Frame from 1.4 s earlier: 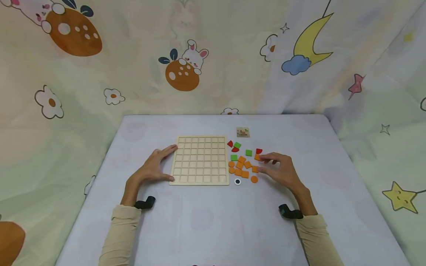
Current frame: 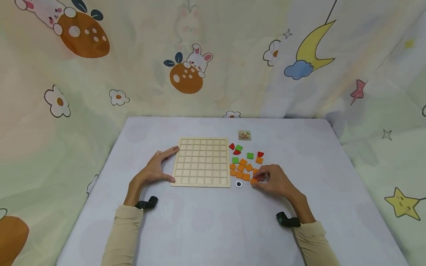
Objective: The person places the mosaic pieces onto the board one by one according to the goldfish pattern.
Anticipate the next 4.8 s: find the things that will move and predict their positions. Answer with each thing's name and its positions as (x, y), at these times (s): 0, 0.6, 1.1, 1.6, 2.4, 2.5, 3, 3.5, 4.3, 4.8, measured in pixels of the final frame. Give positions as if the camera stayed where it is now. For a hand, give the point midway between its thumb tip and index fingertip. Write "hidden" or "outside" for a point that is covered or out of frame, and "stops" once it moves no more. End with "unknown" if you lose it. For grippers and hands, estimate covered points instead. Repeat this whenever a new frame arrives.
orange round mosaic piece: (254, 181) (235, 173) (221, 168) (206, 165) (190, 164) (188, 164) (181, 166) stops
right hand: (255, 183) (236, 176) (222, 171) (206, 166) (189, 166) (187, 166) (181, 166) (179, 167) (187, 165) (206, 161)

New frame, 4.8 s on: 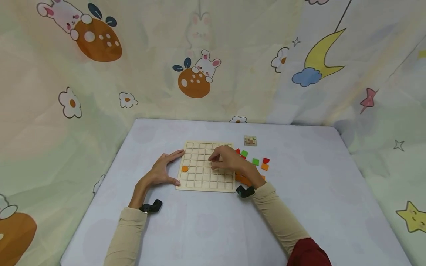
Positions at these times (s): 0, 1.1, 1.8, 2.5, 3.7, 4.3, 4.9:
orange round mosaic piece: (238, 172) (238, 172) (238, 172) (238, 170) (217, 162) (207, 160) (193, 156)
right hand: (211, 165) (240, 173) (239, 173) (239, 171) (217, 163) (206, 161) (192, 157)

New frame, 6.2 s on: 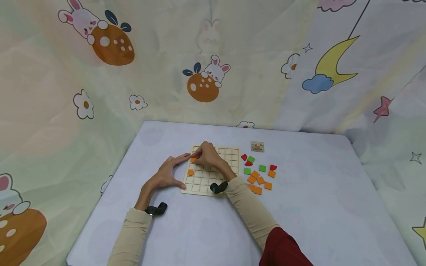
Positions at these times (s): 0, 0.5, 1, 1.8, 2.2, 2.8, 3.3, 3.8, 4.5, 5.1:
right hand: (194, 160) (195, 160) (199, 159) (230, 160) (245, 164) (258, 168) (263, 172) (264, 176) (253, 182) (246, 186)

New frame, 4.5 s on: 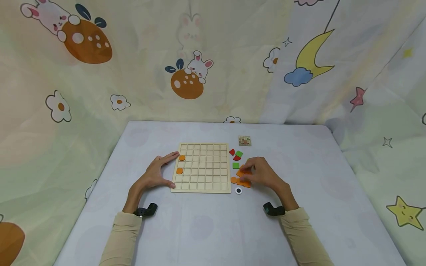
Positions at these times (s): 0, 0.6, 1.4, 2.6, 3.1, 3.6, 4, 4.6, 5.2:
orange round mosaic piece: (234, 180) (234, 180) (233, 177) (207, 176) (199, 176) (191, 177) (188, 178) stops
right hand: (241, 176) (234, 181) (233, 179) (207, 178) (199, 178) (191, 179) (187, 179) stops

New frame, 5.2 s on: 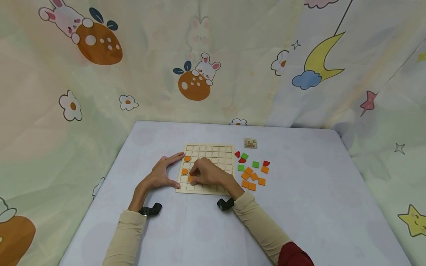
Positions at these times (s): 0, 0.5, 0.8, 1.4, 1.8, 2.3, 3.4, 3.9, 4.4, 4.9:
right hand: (190, 180) (194, 178) (196, 176) (210, 174) (220, 172) (233, 171) (252, 174) (254, 178) (252, 171) (244, 161)

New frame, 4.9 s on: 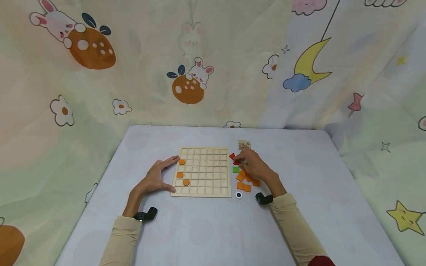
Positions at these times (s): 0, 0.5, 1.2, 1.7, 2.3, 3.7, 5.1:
red quarter-circle mosaic piece: (236, 163) (236, 163) (230, 164) (210, 171) (196, 180) stops
right hand: (238, 163) (239, 164) (231, 166) (211, 174) (196, 184) (195, 184) (231, 177)

